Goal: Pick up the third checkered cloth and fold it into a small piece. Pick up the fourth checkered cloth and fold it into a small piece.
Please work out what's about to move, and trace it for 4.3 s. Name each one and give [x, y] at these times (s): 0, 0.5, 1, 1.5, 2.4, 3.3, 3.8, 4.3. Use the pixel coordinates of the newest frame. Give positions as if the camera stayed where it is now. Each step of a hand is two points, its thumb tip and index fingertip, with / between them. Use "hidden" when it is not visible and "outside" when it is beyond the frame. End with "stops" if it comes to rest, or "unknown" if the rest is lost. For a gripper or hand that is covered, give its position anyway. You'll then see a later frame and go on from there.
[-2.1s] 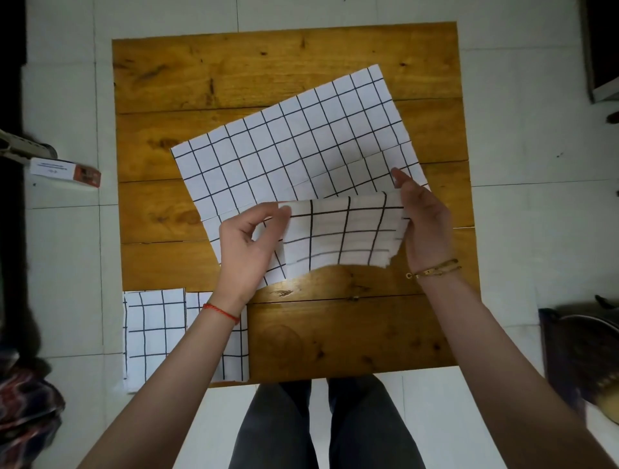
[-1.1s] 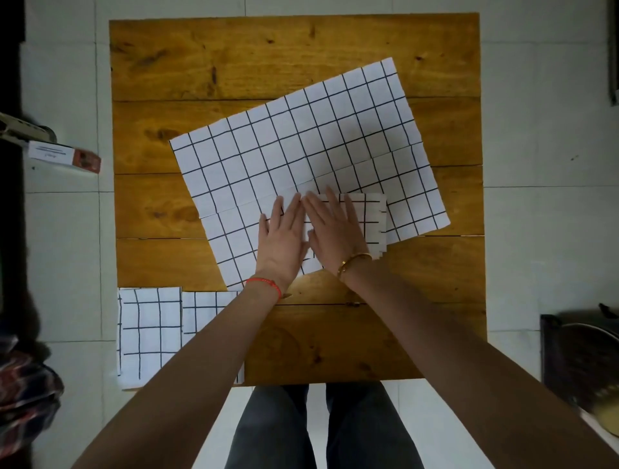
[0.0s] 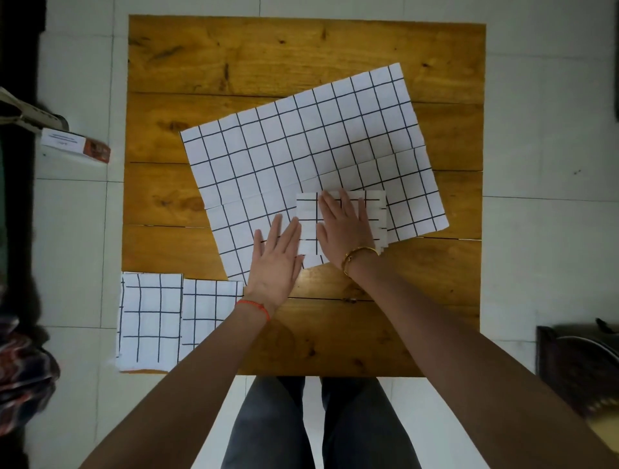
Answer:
white checkered cloth: [341, 223] [341, 223] [341, 224] [342, 225] [330, 216] [278, 326] [270, 331] [273, 331]
left hand: [300, 252]/[296, 223] [301, 289]/[298, 256] [309, 282]/[306, 246] [306, 258]/[296, 245] [306, 224]/[289, 225] [256, 333]/[249, 310] [243, 340]/[233, 315] [244, 298]/[246, 270]
right hand: [320, 221]/[322, 193] [323, 227]/[318, 196] [354, 269]/[353, 240] [378, 225]/[376, 220] [355, 197]/[356, 195] [305, 321]/[306, 332] [299, 326]/[300, 335] [320, 281]/[327, 256]

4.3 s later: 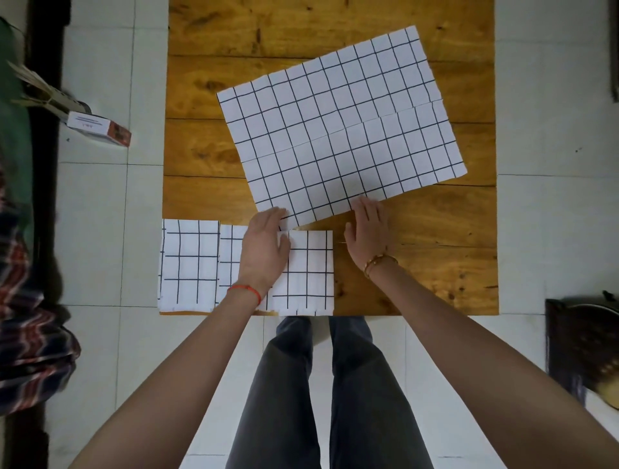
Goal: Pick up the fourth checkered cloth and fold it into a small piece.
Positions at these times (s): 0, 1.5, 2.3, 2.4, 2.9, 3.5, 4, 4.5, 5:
white checkered cloth: [341, 131] [373, 95] [384, 77] [383, 66] [414, 36] [406, 21] [387, 90] [374, 162] [367, 158]
left hand: [282, 234]/[283, 210] [323, 179]/[333, 155] [346, 88]/[343, 95] [353, 64]/[343, 72] outside unknown
right hand: [349, 222]/[355, 201] [388, 198]/[390, 182] [450, 132]/[455, 100] [475, 98]/[476, 78] outside outside outside outside [517, 43]/[501, 30]

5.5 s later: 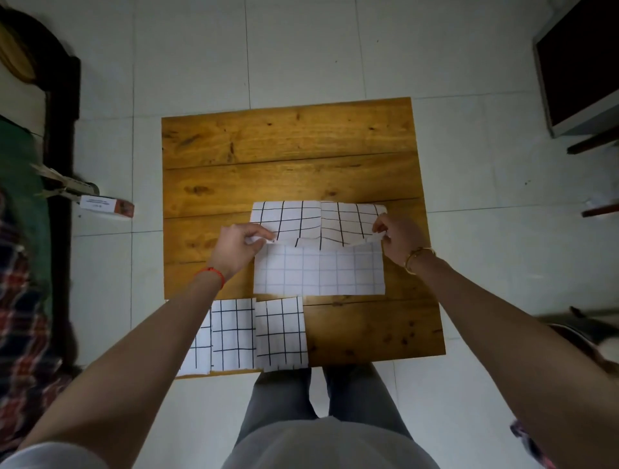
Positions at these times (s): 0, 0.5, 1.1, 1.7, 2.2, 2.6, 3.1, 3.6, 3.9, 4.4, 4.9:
left hand: [262, 240]/[274, 238] [265, 277]/[281, 270] [254, 219]/[253, 217] [260, 197]/[258, 204] [273, 235]/[270, 204] [282, 247]/[277, 224] [291, 242]/[282, 217] [286, 231]/[282, 205] [281, 233]/[276, 206] [275, 233]/[270, 207] [268, 229]/[263, 203]
right hand: [387, 233]/[375, 229] [375, 263]/[369, 254] [381, 206]/[381, 216] [383, 197]/[381, 205] [374, 206]/[385, 200] [382, 209]/[389, 195] [374, 203]/[386, 190] [305, 229]/[308, 207] [293, 228]/[293, 206] [296, 225]/[296, 204] [370, 222]/[381, 204]

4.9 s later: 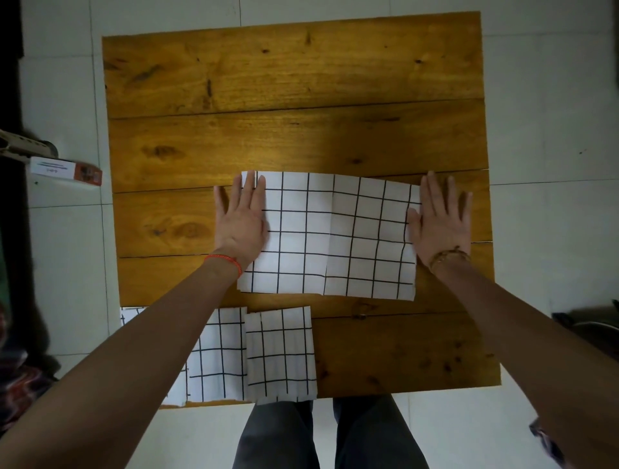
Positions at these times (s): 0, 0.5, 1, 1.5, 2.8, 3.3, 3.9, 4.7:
white checkered cloth: [330, 234] [330, 234] [317, 233] [335, 232] [346, 232] [345, 231] [345, 231] [349, 234]
left hand: [264, 212]/[257, 174] [256, 228]/[228, 229] [247, 217]/[230, 200] [335, 218]/[327, 175] [315, 216]/[306, 175] [311, 221]/[305, 186] [303, 309]/[301, 283] [305, 232]/[301, 232]
right hand: [414, 205]/[430, 178] [337, 244]/[340, 205] [322, 242]/[321, 198] [328, 236]/[331, 195] [362, 204]/[364, 173] [337, 207]/[335, 178] [337, 211]/[333, 180] [382, 223]/[388, 236]

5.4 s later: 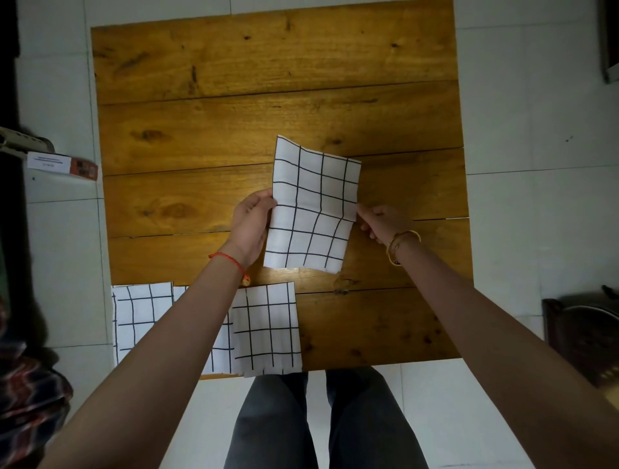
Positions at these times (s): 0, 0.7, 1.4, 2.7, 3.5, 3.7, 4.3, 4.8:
white checkered cloth: [312, 207] [320, 201] [345, 217] [345, 213] [344, 215] [343, 216] [344, 213] [337, 228]
left hand: [274, 203]/[281, 195] [278, 202]/[262, 167] [292, 206]/[286, 189] [310, 265]/[309, 228] [310, 276]/[306, 241] [311, 268]/[305, 228] [310, 261]/[302, 223] [330, 252]/[331, 259]
right hand: [359, 202]/[359, 221] [364, 188]/[367, 199] [368, 193]/[385, 190] [332, 245]/[328, 215] [380, 242]/[382, 231] [357, 212]/[352, 192] [319, 215]/[300, 191] [356, 197]/[359, 193]

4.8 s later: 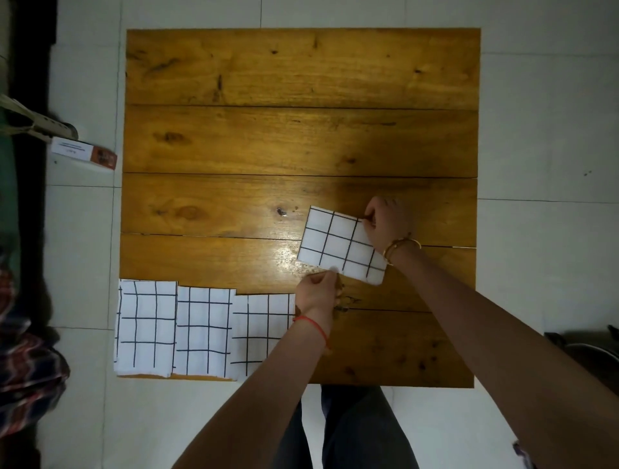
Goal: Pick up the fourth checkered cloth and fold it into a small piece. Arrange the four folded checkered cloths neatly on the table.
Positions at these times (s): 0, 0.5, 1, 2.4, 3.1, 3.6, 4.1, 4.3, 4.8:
white checkered cloth: [343, 246] [346, 258] [365, 263] outside outside [297, 462] [305, 353] [307, 348] [307, 348]
left hand: [333, 269]/[334, 276] [329, 266]/[323, 269] [336, 286]/[325, 264] outside outside [253, 459]/[251, 442] [272, 356]/[273, 340] [280, 358]/[277, 335] [282, 383]/[273, 345]
right hand: [365, 217]/[369, 213] [370, 252]/[373, 247] [400, 270]/[394, 263] outside outside outside [333, 345]/[334, 363] [333, 342]/[335, 357] [339, 371]/[356, 347]

